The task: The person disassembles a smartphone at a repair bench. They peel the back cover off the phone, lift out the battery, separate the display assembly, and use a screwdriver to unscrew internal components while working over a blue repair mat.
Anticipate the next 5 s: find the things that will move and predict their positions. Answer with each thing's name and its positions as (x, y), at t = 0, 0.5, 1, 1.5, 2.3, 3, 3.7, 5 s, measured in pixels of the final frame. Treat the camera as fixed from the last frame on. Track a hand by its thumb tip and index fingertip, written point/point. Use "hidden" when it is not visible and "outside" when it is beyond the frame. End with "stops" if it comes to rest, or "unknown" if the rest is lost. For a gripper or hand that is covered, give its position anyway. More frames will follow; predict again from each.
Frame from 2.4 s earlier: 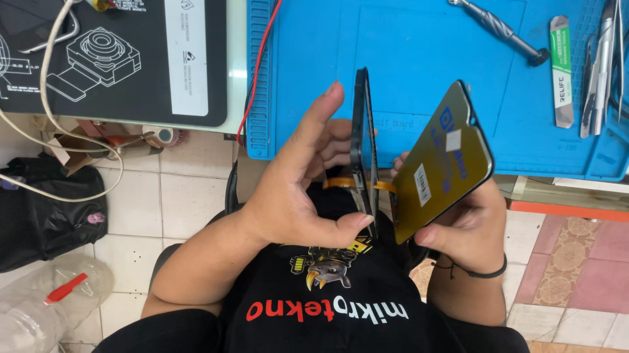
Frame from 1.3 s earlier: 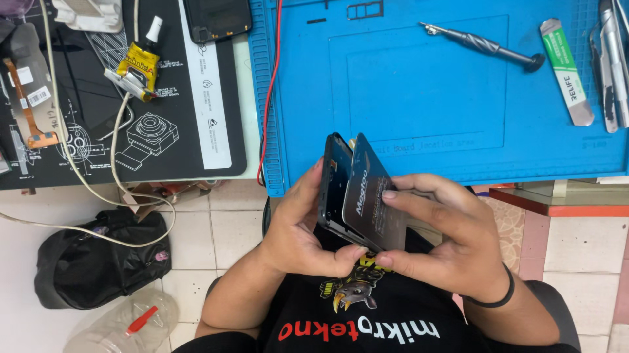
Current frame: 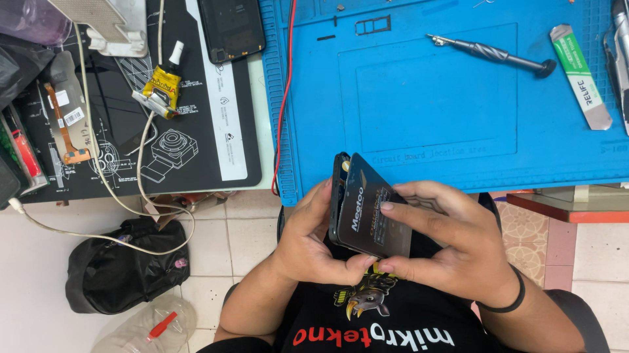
smartphone chassis with circuit board: (340, 199) (337, 202) (335, 205) (333, 204) (334, 210) stops
Meetoo display panel: (374, 209) (372, 213) (370, 213) (368, 214) (370, 217) (371, 220) (370, 223) (355, 190)
left hand: (369, 263)/(334, 181) (366, 266)/(336, 183) (365, 267)/(337, 185) (365, 265)/(338, 188) (364, 271)/(344, 183) (364, 274)/(351, 187) (368, 279)/(352, 190) (362, 244)/(335, 156)
right hand: (382, 270)/(388, 208) (381, 275)/(385, 211) (380, 276)/(383, 212) (380, 274)/(382, 214) (384, 275)/(384, 216) (384, 279)/(383, 220) (383, 283)/(385, 224) (383, 262)/(380, 191)

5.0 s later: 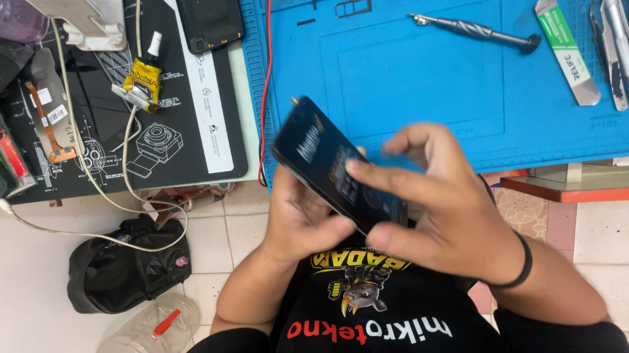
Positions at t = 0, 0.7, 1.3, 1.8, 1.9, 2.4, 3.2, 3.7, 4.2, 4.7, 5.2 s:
smartphone chassis with circuit board: (322, 190) (263, 158) (280, 150) (326, 186) (328, 189) (339, 194) (352, 205) (354, 202) (339, 216) hidden hidden
Meetoo display panel: (339, 169) (280, 134) (288, 135) (332, 171) (336, 174) (347, 179) (363, 191) (365, 189) (354, 199) (345, 222) (343, 239)
left hand: (349, 223)/(319, 136) (238, 141)/(270, 96) (274, 150)/(239, 96) (332, 203)/(296, 117) (337, 209)/(305, 122) (345, 218)/(324, 132) (362, 226)/(314, 133) (359, 219)/(320, 130) (342, 233)/(323, 142) (314, 262)/(327, 171) (310, 282)/(334, 207)
right hand: (370, 240)/(363, 166) (349, 181)/(354, 163) (335, 188)/(337, 158) (359, 191)/(325, 149) (363, 193)/(331, 148) (366, 201)/(342, 152) (378, 204)/(350, 161) (377, 205)/(353, 156) (365, 223)/(342, 169) (351, 260)/(339, 198) (342, 275)/(334, 223)

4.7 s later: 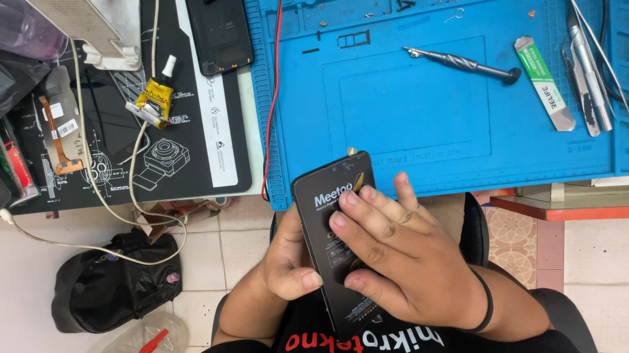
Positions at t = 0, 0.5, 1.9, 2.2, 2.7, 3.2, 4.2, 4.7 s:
smartphone chassis with circuit board: hidden hidden (278, 167) (280, 166) (286, 168) (308, 171) (346, 177) (386, 144)
Meetoo display panel: (344, 240) (342, 257) (290, 154) (292, 155) (297, 157) (305, 164) (351, 171) hidden
left hand: (314, 278)/(327, 191) (309, 298)/(333, 226) (258, 158)/(243, 106) (259, 158)/(245, 108) (262, 159)/(243, 108) (271, 165)/(260, 117) (360, 208)/(313, 131) (376, 178)/(353, 124)
right hand: (349, 277)/(339, 218) (341, 291)/(335, 242) (342, 192)/(348, 176) (336, 190)/(342, 174) (328, 199)/(340, 180) (353, 226)/(353, 185) (373, 219)/(369, 172) (401, 180)/(409, 141)

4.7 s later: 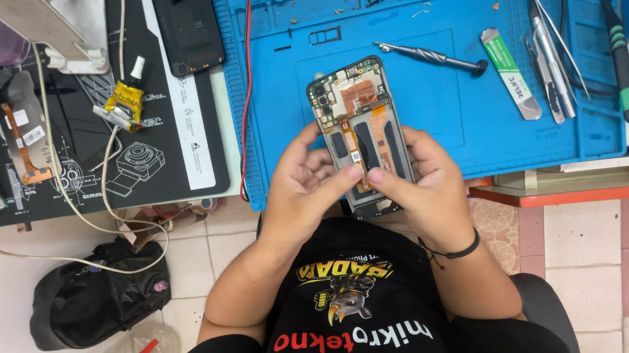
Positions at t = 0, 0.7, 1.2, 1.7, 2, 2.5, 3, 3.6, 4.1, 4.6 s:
smartphone chassis with circuit board: (362, 137) (357, 136) (359, 138) (358, 139) (356, 139) (355, 140) (350, 138) (344, 135) (365, 160) (385, 182)
left hand: (353, 171)/(329, 119) (349, 184)/(334, 137) (357, 195)/(344, 149) (353, 198)/(340, 152) (352, 198)/(340, 152) (356, 202)/(343, 155) (354, 199)/(337, 151) (347, 195)/(330, 147) (351, 200)/(335, 145) (358, 216)/(351, 164)
right hand: (378, 172)/(384, 134) (354, 160)/(377, 144) (355, 167)/(361, 153) (356, 171)/(362, 158) (352, 172)/(355, 157) (353, 172)/(356, 156) (349, 171)/(351, 154) (344, 173)/(345, 151) (401, 179)/(413, 167) (378, 194)/(371, 167)

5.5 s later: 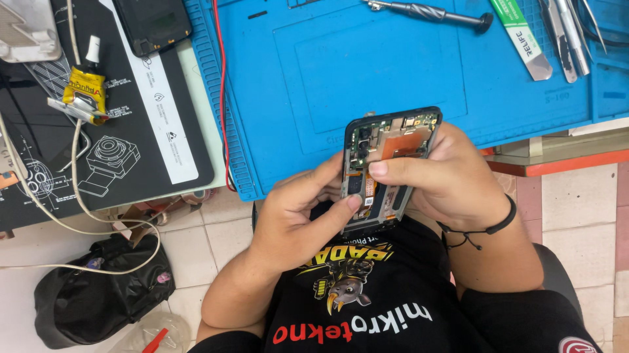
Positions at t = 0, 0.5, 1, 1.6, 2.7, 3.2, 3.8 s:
smartphone chassis with circuit board: (386, 169) (382, 167) (379, 165) (386, 165) (366, 155) (370, 161) (358, 154)
left hand: (356, 203)/(352, 146) (352, 196)/(348, 139) (348, 192)/(343, 134) (352, 201)/(351, 143) (342, 188)/(331, 129) (345, 189)/(336, 132) (337, 186)/(325, 131)
right hand: (380, 168)/(376, 150) (376, 158)/(370, 138) (373, 163)/(369, 144) (370, 165)/(374, 150) (370, 190)/(368, 107) (360, 167)/(367, 125) (351, 154)/(355, 109)

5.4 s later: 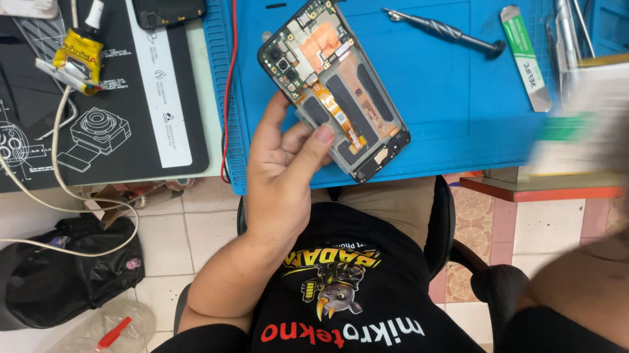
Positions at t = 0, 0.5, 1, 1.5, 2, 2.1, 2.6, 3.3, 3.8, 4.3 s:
smartphone chassis with circuit board: (334, 90) (340, 89) (347, 97) (349, 103) (365, 125) (365, 126) (380, 150) (398, 175) (403, 179) (372, 153)
silver phone battery: (588, 118) (373, 128) (369, 138) (366, 140) (372, 161) (372, 162) (379, 182) (377, 200) (379, 206) (373, 185)
left hand: (324, 133)/(300, 81) (343, 150)/(318, 91) (347, 161)/(323, 96) (344, 159)/(320, 98) (356, 175)/(328, 105) (354, 177)/(328, 106) (344, 172)/(346, 136) (365, 204)/(364, 163) (368, 209)/(367, 164) (352, 178)/(348, 158)
right hand: (552, 106)/(578, 70) (397, 114)/(396, 82) (386, 124)/(405, 93) (395, 140)/(414, 92) (417, 155)/(414, 133) (424, 151)/(414, 131) (410, 170)/(416, 164) (404, 189)/(407, 165) (411, 185)/(418, 168) (388, 169)/(402, 116)

